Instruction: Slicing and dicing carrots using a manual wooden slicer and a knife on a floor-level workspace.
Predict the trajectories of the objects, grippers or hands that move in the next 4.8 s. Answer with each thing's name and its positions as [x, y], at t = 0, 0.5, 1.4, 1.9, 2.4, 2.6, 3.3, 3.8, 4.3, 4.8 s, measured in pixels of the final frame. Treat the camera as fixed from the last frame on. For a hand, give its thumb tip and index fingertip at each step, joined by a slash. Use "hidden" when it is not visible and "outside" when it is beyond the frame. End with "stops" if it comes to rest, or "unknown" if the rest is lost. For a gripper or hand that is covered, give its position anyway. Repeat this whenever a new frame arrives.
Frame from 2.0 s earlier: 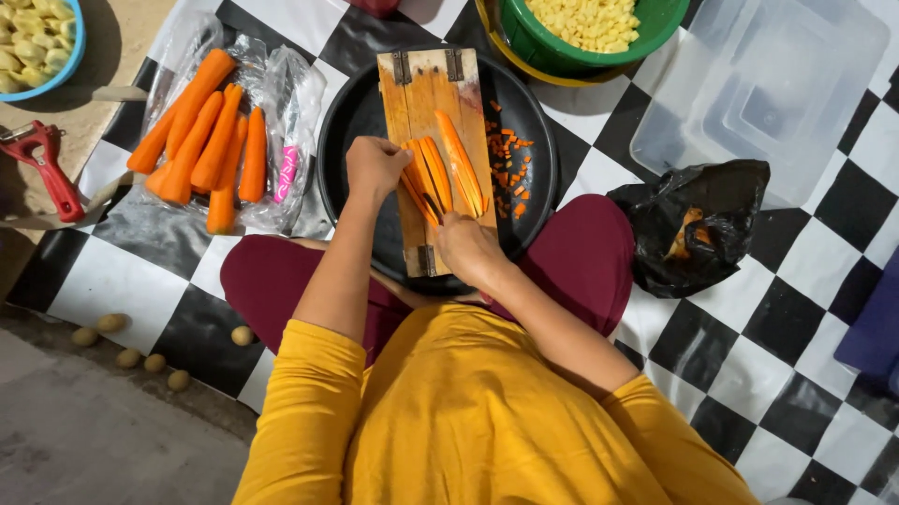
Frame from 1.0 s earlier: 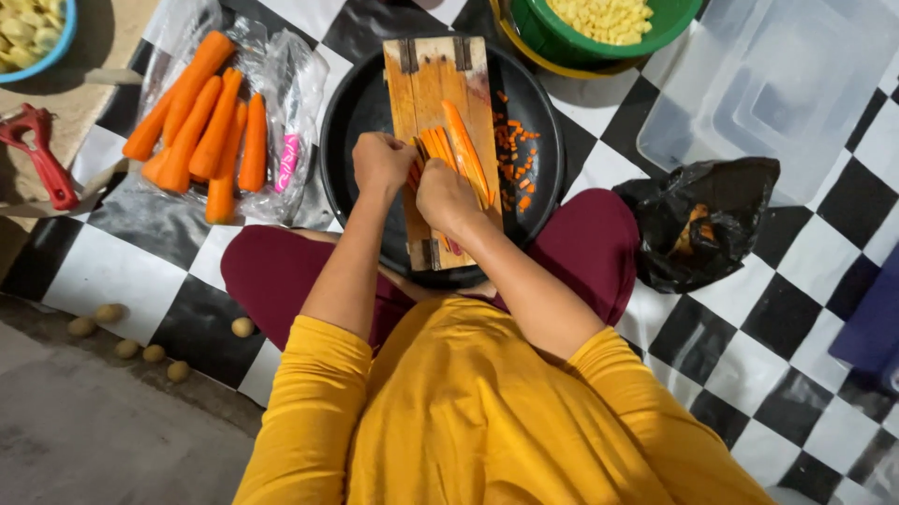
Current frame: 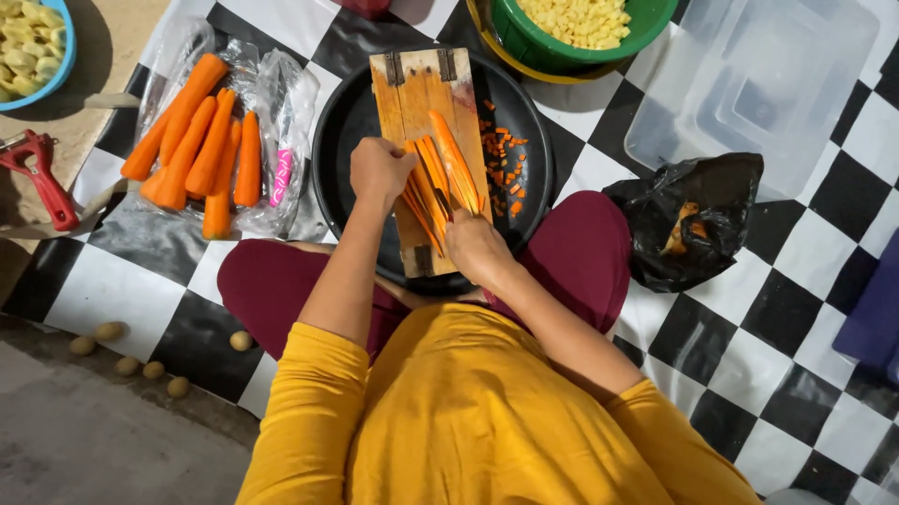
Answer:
small knife with pink handle: [445, 209] [431, 176] [457, 233] [468, 205] [464, 146] [461, 140] [482, 192] [506, 202] [488, 180] [487, 178]
bunch of carrot strips: [431, 182] [424, 179] [436, 190] [434, 184] [435, 166] [437, 172] [431, 160] [421, 160] [407, 163] [405, 163]
left hand: [409, 161]/[400, 162] [409, 167]/[403, 164] [407, 169]/[407, 167] [392, 165]/[381, 165] [434, 172]/[396, 152] [434, 169]/[396, 142] [461, 180]/[391, 144] [424, 182]/[416, 138] [445, 177]/[411, 129] [469, 201]/[460, 194]
right hand: [444, 215]/[455, 229] [438, 195]/[436, 201] [463, 234]/[459, 247] [461, 224]/[475, 229] [452, 172]/[470, 170] [448, 170]/[465, 163] [462, 206]/[465, 197] [490, 214]/[490, 215] [479, 200]/[480, 202] [476, 203]/[473, 203]

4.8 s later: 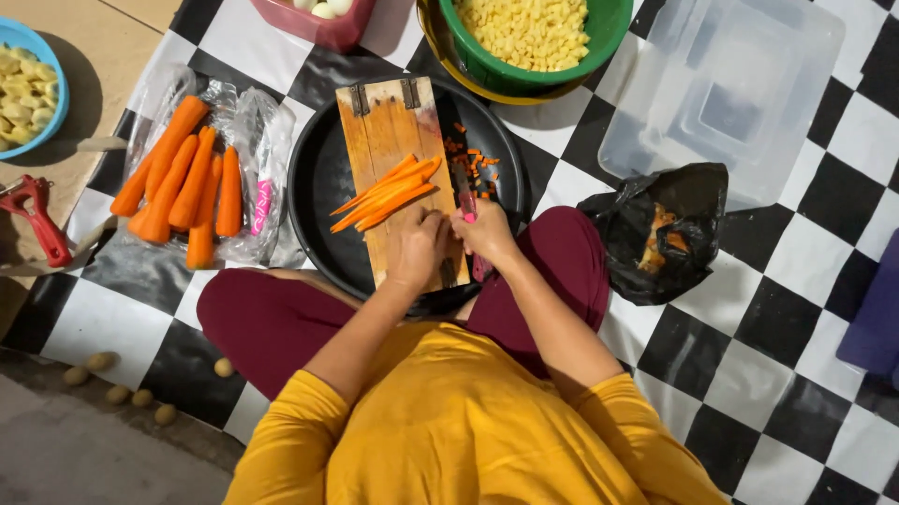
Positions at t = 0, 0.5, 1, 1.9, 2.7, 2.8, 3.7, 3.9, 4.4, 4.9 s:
small knife with pink handle: [466, 201] [469, 220] [460, 181] [438, 143] [438, 155] [434, 152] [438, 160] [454, 171] [419, 141] [440, 161]
bunch of carrot strips: [386, 194] [386, 194] [389, 184] [396, 175] stops
left hand: [450, 223]/[441, 218] [446, 218]/[444, 211] [411, 191]/[387, 164] [422, 186]/[393, 153] stops
right hand: [457, 225]/[455, 226] [468, 236]/[486, 233] [459, 196]/[472, 203] [443, 161]/[435, 140] [451, 176]/[456, 174] [448, 172]/[452, 170] [455, 180]/[454, 180] [471, 193]/[472, 192] [438, 162]/[441, 161] [461, 183]/[460, 185]

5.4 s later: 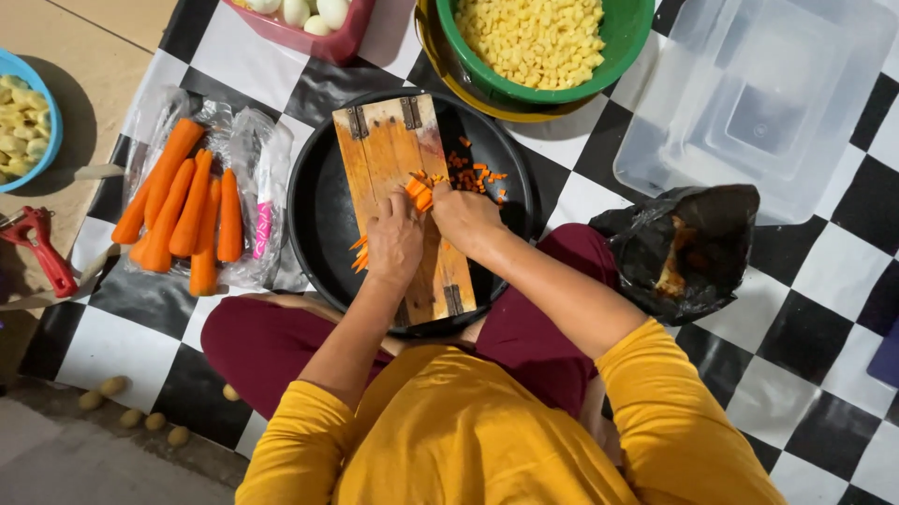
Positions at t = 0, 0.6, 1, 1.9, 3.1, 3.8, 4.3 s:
small knife with pink handle: [430, 194] [438, 206] [431, 198] [432, 208] [432, 210] [416, 203] [448, 228]
left hand: [426, 213]/[399, 185] [424, 211]/[396, 185] [417, 212]/[397, 186] [409, 215]/[397, 186] [420, 215]/[398, 185] [411, 227]/[396, 190] [422, 220]/[397, 189]
right hand: [445, 201]/[447, 203] [447, 226]/[459, 225] [444, 216]/[448, 211] [444, 226]/[452, 224] [443, 236]/[453, 236] [430, 216]/[434, 215] [469, 254]/[474, 253]

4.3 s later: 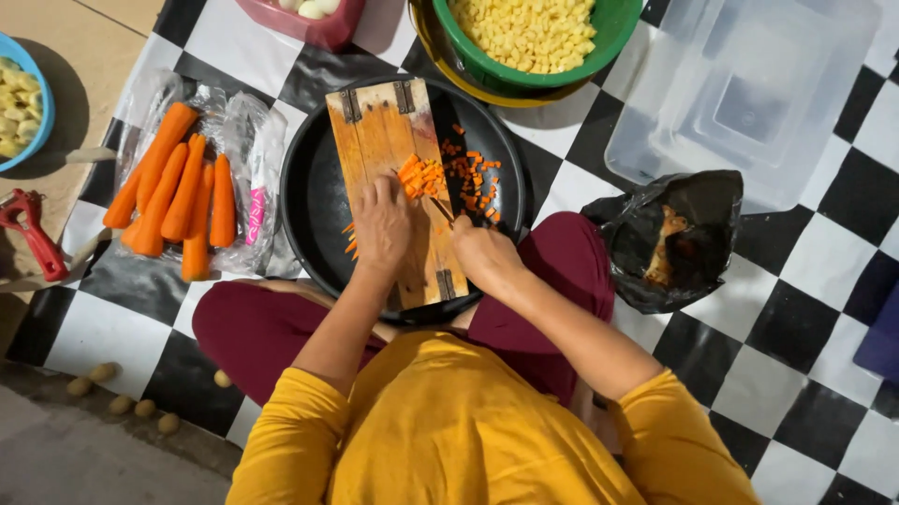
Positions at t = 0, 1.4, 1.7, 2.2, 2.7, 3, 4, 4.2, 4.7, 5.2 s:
small knife with pink handle: [442, 212] [409, 189] [430, 209] [415, 201] [412, 196] [426, 202] [436, 216] [413, 205] [397, 196] [433, 220]
left hand: [416, 204]/[392, 172] [408, 208]/[389, 184] [408, 204]/[387, 182] [398, 203]/[384, 180] [401, 202]/[390, 181] [408, 205]/[387, 179] [397, 206]/[386, 181] [400, 204]/[383, 181] [384, 206]/[382, 182] [400, 206]/[383, 183]
right hand: [463, 238]/[467, 238] [428, 204]/[429, 201] [443, 229]/[453, 232] [424, 216]/[434, 218] [426, 206]/[428, 210] [439, 227]/[447, 228] [452, 247]/[455, 237] [427, 242]/[432, 223] [413, 214]/[416, 206] [446, 236]/[446, 241]

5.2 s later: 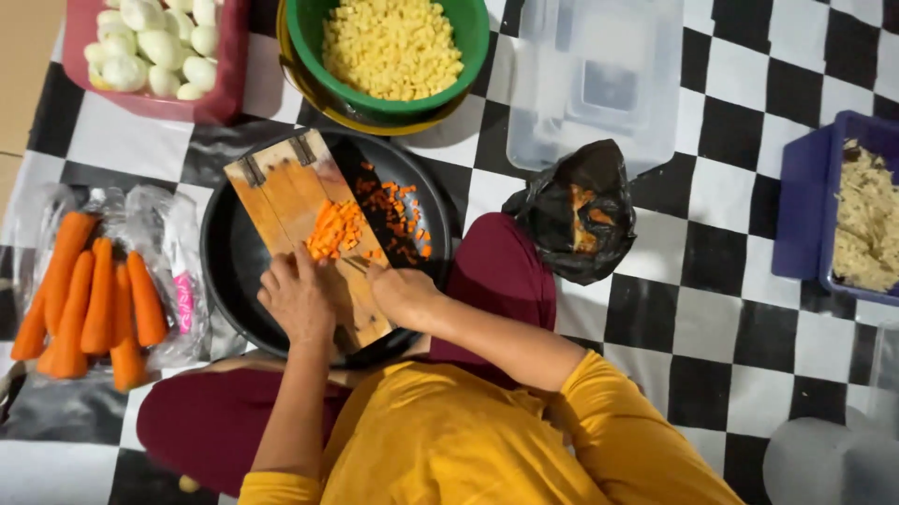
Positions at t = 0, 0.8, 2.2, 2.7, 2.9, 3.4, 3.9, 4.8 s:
small knife with pink handle: [360, 265] [326, 267] [323, 272] [336, 274] [321, 273] [312, 271] [317, 275] [341, 272]
bunch of carrot strips: [303, 267] [300, 284] [298, 284] [292, 279] [294, 275] [291, 275] [293, 276] [302, 281]
left hand: [325, 261]/[301, 244] [310, 277]/[290, 254] [299, 275]/[290, 271] [318, 273]/[287, 267] [309, 272]/[288, 271] [302, 268]/[286, 275] [299, 274]/[283, 274] [307, 290]/[305, 280]
right hand: [376, 278]/[380, 281] [349, 284]/[351, 272] [344, 287]/[344, 276] [364, 289]/[363, 294] [341, 291]/[343, 285] [329, 282]/[334, 282] [335, 293]/[337, 287] [365, 294]/[363, 280]

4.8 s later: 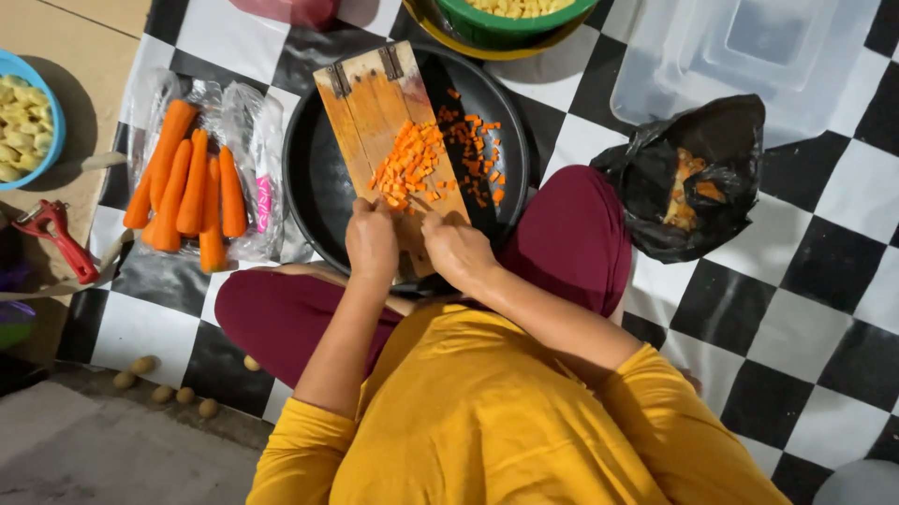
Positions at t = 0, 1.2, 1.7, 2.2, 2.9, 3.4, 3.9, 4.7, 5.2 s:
small knife with pink handle: [417, 208] [403, 213] [419, 223] [399, 215] [396, 219] [401, 224] [420, 241] [406, 240] [418, 239]
left hand: [382, 219]/[381, 209] [389, 218]/[381, 225] [394, 221]/[376, 221] [385, 216]/[378, 220] [382, 222]/[376, 231] [388, 221]/[379, 229] [390, 228]/[378, 227] [391, 233]/[382, 235] [383, 231]/[378, 235]
right hand: [436, 235]/[437, 221] [422, 235]/[421, 228] [437, 243]/[439, 247] [409, 227]/[411, 233] [409, 228]/[413, 240] [419, 243]/[419, 239] [441, 261]/[442, 260] [429, 255]/[430, 245] [440, 260]/[441, 258]

